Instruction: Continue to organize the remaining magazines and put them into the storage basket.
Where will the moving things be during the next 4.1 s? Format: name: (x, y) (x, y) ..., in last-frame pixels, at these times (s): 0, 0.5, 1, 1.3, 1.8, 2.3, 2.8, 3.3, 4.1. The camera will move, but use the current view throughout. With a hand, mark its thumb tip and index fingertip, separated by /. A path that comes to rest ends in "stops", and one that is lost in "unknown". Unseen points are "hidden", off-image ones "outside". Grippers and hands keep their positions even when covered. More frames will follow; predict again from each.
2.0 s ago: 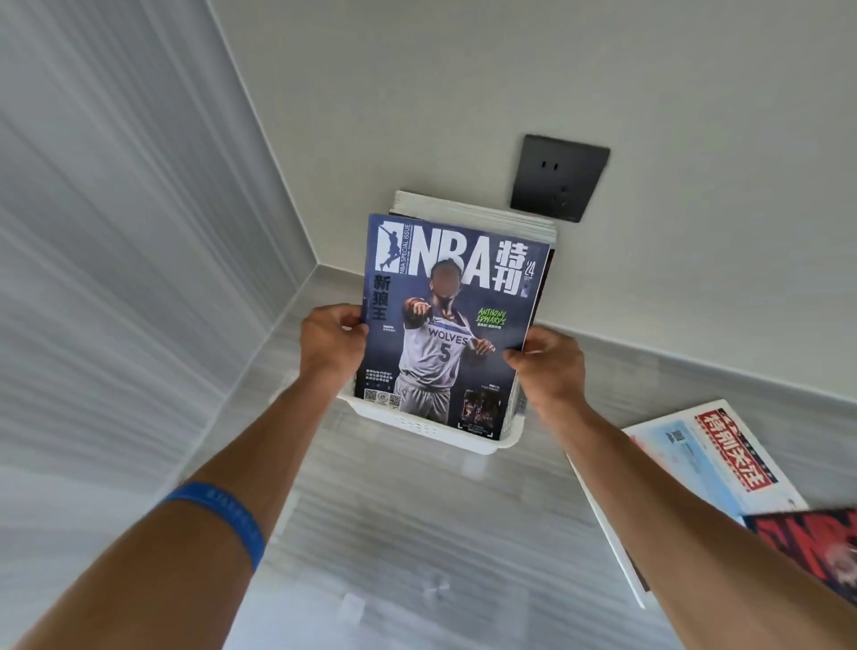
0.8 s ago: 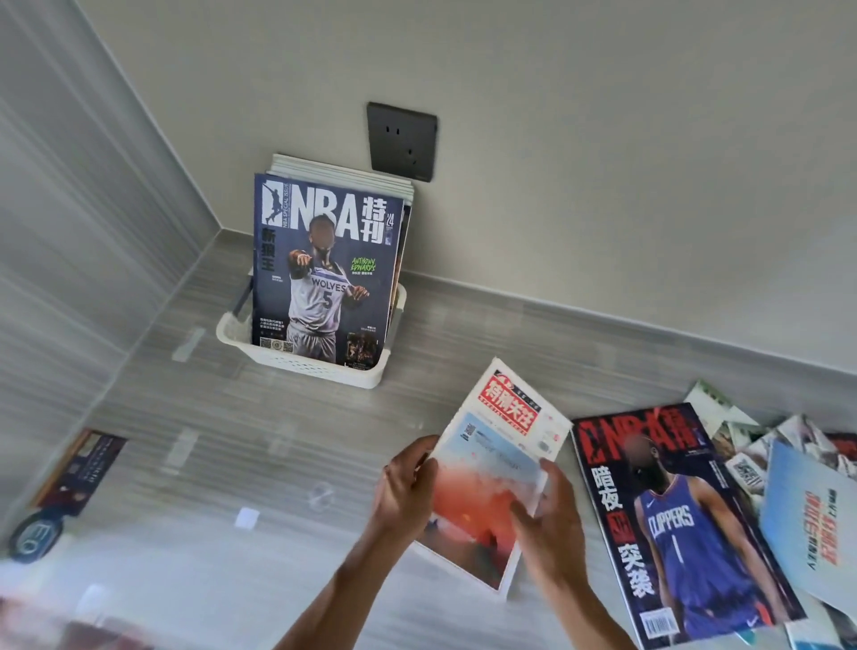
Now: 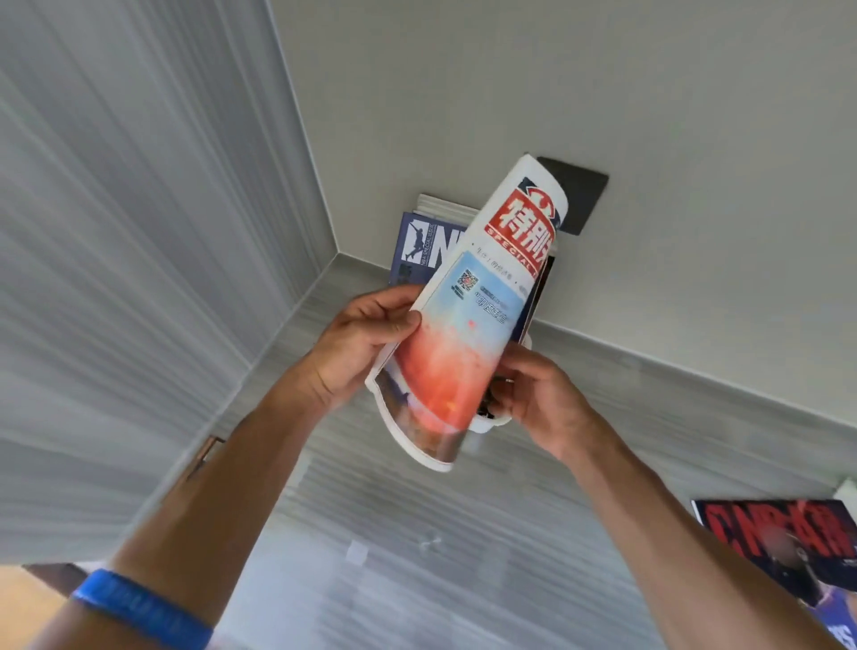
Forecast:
Special Focus magazine with blue and red sky cover: (466, 319) (453, 264) (461, 328) (461, 328) (461, 328) (461, 328) (461, 328) (461, 328) hidden
NBA magazine with white front and Clippers back: (797, 563) (797, 563) (797, 563) outside outside outside (741, 601) (571, 486) (447, 318)
left hand: (417, 325)/(436, 300) (374, 285)/(392, 278) (441, 383)/(443, 340) (605, 522)/(612, 472) (625, 647)/(646, 602) (687, 600)/(661, 613) (530, 514)/(535, 490) (452, 463)/(466, 454) (371, 306)/(382, 304)
right hand: (492, 352)/(486, 353) (505, 305)/(506, 298) (521, 407)/(528, 379) (720, 593)/(759, 562) outside/(702, 608) outside/(659, 649) (653, 544)/(643, 517) (590, 504)/(580, 494) (514, 348)/(503, 340)

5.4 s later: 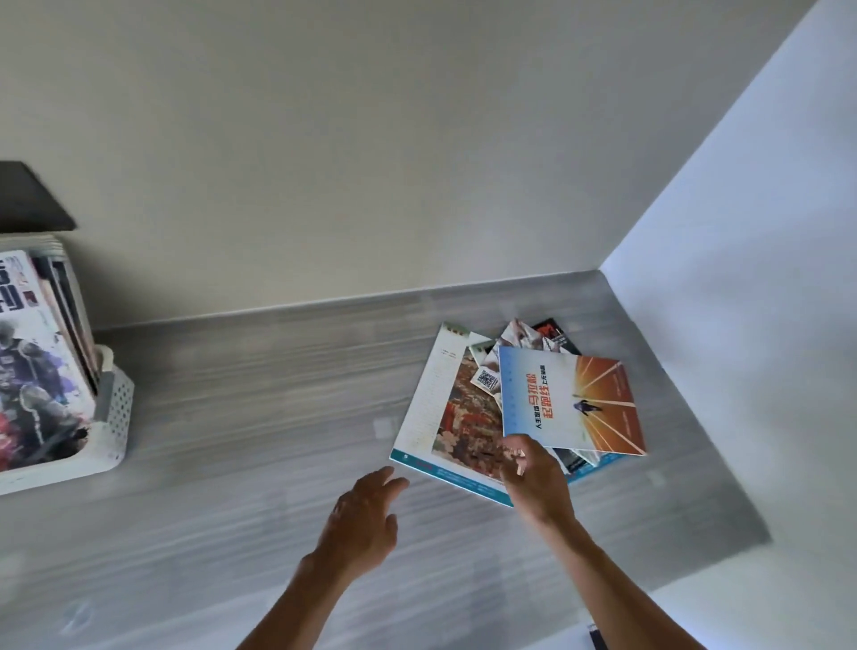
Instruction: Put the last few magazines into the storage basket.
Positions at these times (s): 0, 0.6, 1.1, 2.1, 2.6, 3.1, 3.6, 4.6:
Special Focus magazine with pink field cover: (572, 402) (569, 411) (446, 494) (165, 503) outside outside outside outside
magazine with girl surrounded by hands: (520, 346) (520, 346) (520, 346) (520, 346) (520, 346) (520, 346) (520, 346) (539, 400)
left hand: (400, 504)/(410, 462) (417, 506)/(430, 452) (357, 422)/(365, 424) (96, 543)/(99, 515) outside outside (114, 488)/(110, 435) (424, 479)/(445, 428)
right hand: (504, 460)/(505, 438) (522, 462)/(531, 429) (446, 441)/(431, 425) (257, 489)/(243, 486) outside (53, 393)/(37, 374) (242, 472)/(251, 434) (513, 440)/(544, 412)

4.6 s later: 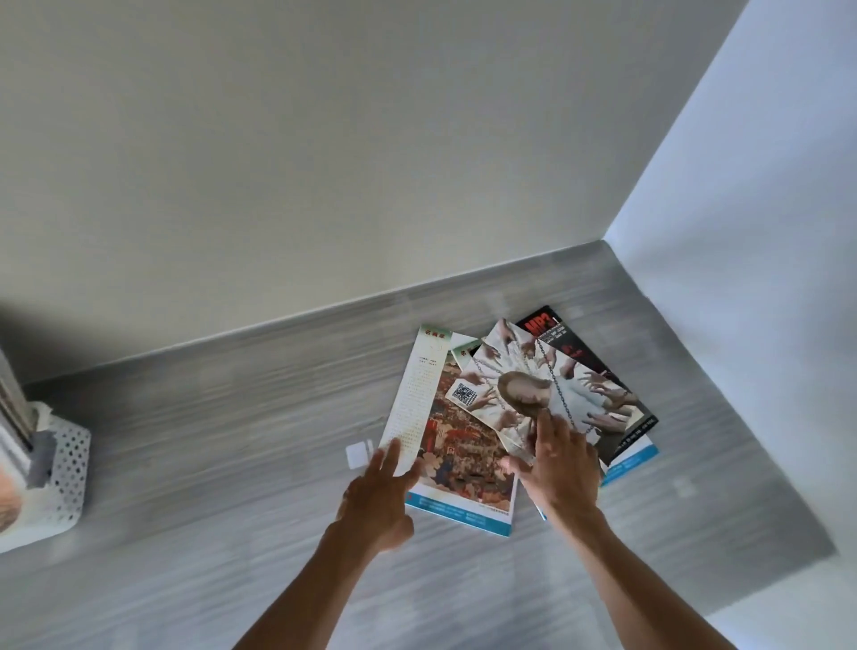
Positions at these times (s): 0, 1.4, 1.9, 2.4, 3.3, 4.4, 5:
magazine with girl surrounded by hands: (542, 399) (86, 601) outside outside outside outside outside
English magazine with woman on front and black back: (583, 359) (583, 359) (583, 359) (583, 359) (583, 359) (583, 359) (560, 386)
left hand: (402, 513)/(424, 451) outside outside outside outside (100, 559)/(91, 490) (429, 545)/(428, 471)
right hand: (505, 457)/(541, 420) (149, 568)/(107, 576) outside outside outside (183, 532)/(227, 477) (514, 441)/(538, 403)

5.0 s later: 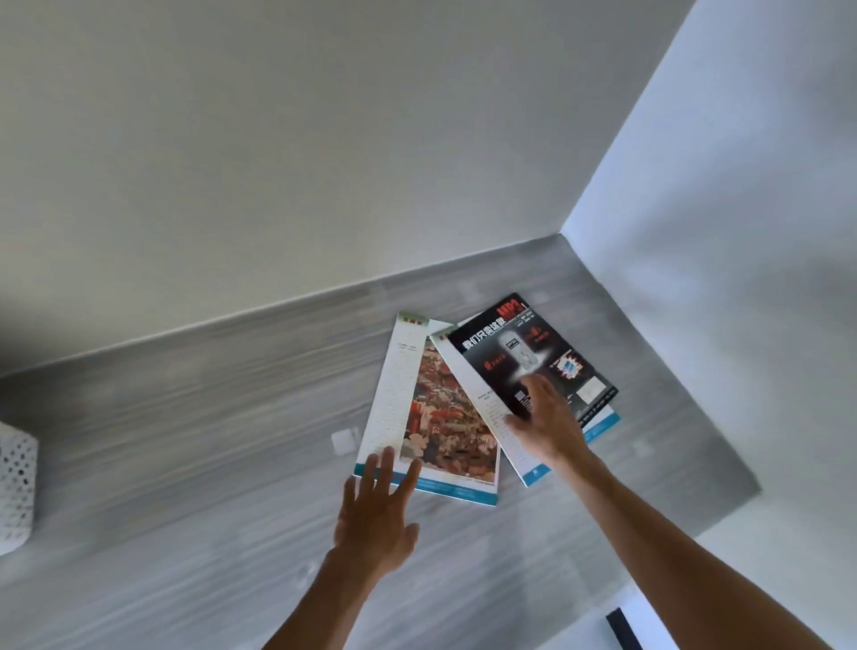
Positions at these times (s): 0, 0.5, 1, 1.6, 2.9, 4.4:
English magazine with woman on front and black back: (533, 365) (513, 409) (212, 442) outside outside outside
white magazine with red calligraphy and brown landscape: (509, 418) (509, 418) (509, 418) (509, 418) (509, 418) (240, 440)
left hand: (422, 519)/(419, 449) (410, 498)/(406, 457) (177, 503)/(171, 482) outside (234, 544)/(239, 479) (187, 510)/(169, 451)
right hand: (497, 415)/(516, 379) (477, 460)/(488, 455) (318, 445)/(304, 446) (74, 479)/(82, 488) (388, 460)/(410, 416) (287, 451)/(261, 433)

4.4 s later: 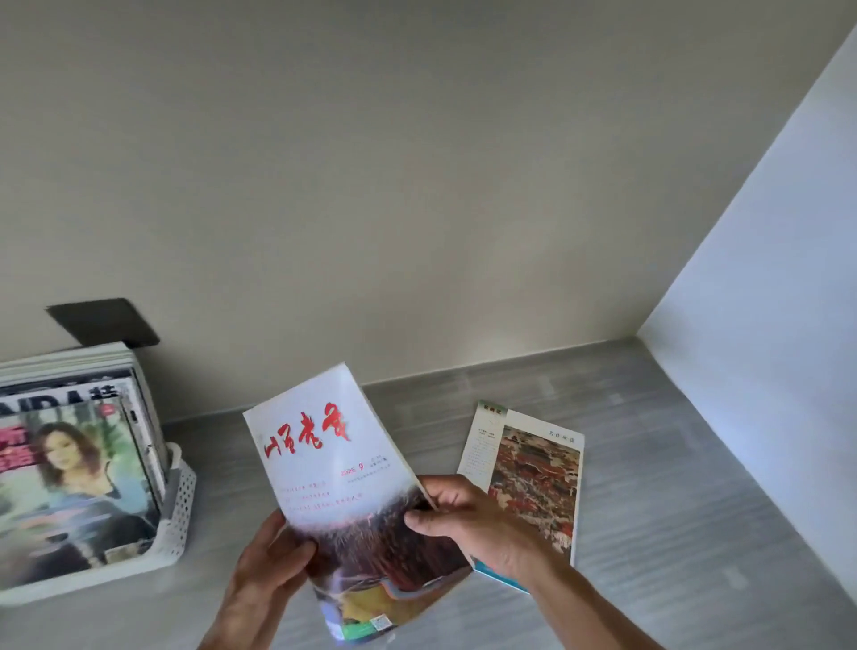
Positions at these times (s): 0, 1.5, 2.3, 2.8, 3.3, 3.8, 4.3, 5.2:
white magazine with red calligraphy and brown landscape: (355, 503) (19, 432) (55, 479) (55, 479) (55, 479) (55, 479) (55, 479) hidden
white magazine with red calligraphy and pink landscape: (525, 493) (525, 493) (525, 493) (515, 494) (363, 475) (208, 524) (131, 618) (87, 473)
white plastic storage basket: (100, 570) (100, 570) (100, 570) (100, 570) (100, 570) (100, 570) (100, 570) (126, 570)
stack of upright magazines: (67, 365) (67, 365) (67, 365) (67, 365) (67, 365) (67, 365) (67, 365) (92, 359)
left hand: (308, 557)/(298, 503) outside (252, 584)/(259, 528) (383, 636)/(385, 567) (403, 524)/(386, 481) (118, 614)/(130, 568) outside outside
right hand: (398, 519)/(378, 500) (99, 441)/(77, 428) (364, 558)/(352, 546) (518, 554)/(572, 553) (366, 586)/(370, 528) (250, 563)/(249, 515) (207, 585)/(182, 577) (156, 531)/(170, 497)

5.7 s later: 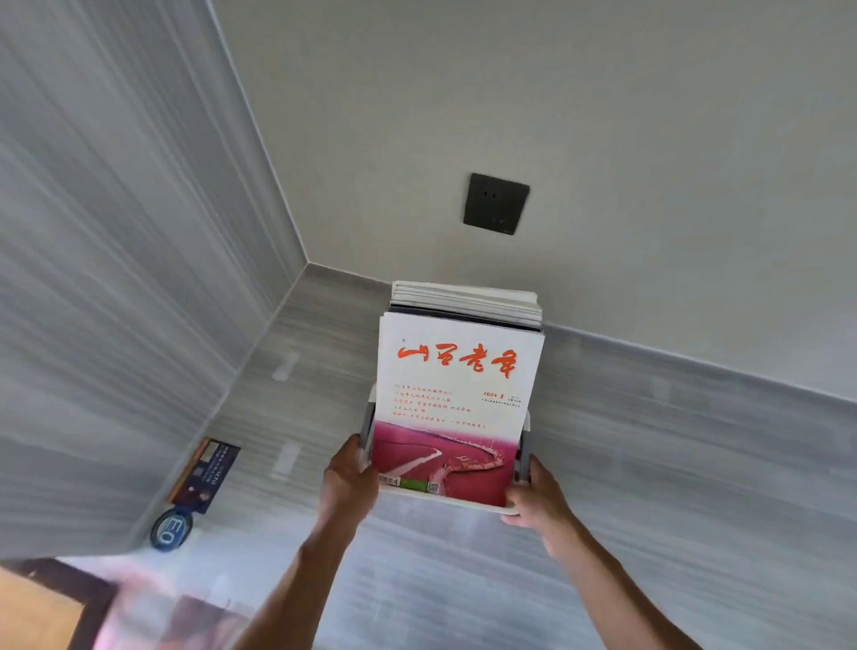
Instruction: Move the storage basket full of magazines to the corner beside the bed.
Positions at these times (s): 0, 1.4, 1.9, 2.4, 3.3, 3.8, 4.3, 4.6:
white magazine with red calligraphy and pink landscape: (451, 409) (565, 607) (541, 615) (543, 595) (334, 584) (153, 544) (118, 458) (128, 441)
white plastic storage basket: (442, 499) (514, 620) (500, 617) (512, 616) (376, 611) (258, 574) (231, 486) (241, 474)
stack of upright magazines: (466, 302) (529, 522) (516, 532) (528, 509) (335, 450) (165, 432) (125, 382) (120, 380)
left hand: (367, 469)/(380, 449) (478, 587)/(447, 499) (457, 580)/(445, 515) (468, 571)/(438, 507) (307, 605)/(251, 554) (176, 574)/(130, 552) (139, 499)/(86, 514) (143, 483)/(66, 508)
right hand: (502, 489)/(501, 461) (576, 593)/(576, 529) (570, 604)/(567, 546) (565, 581)/(558, 552) (390, 547)/(371, 496) (249, 502)/(231, 455) (202, 429)/(179, 403) (213, 405)/(190, 397)

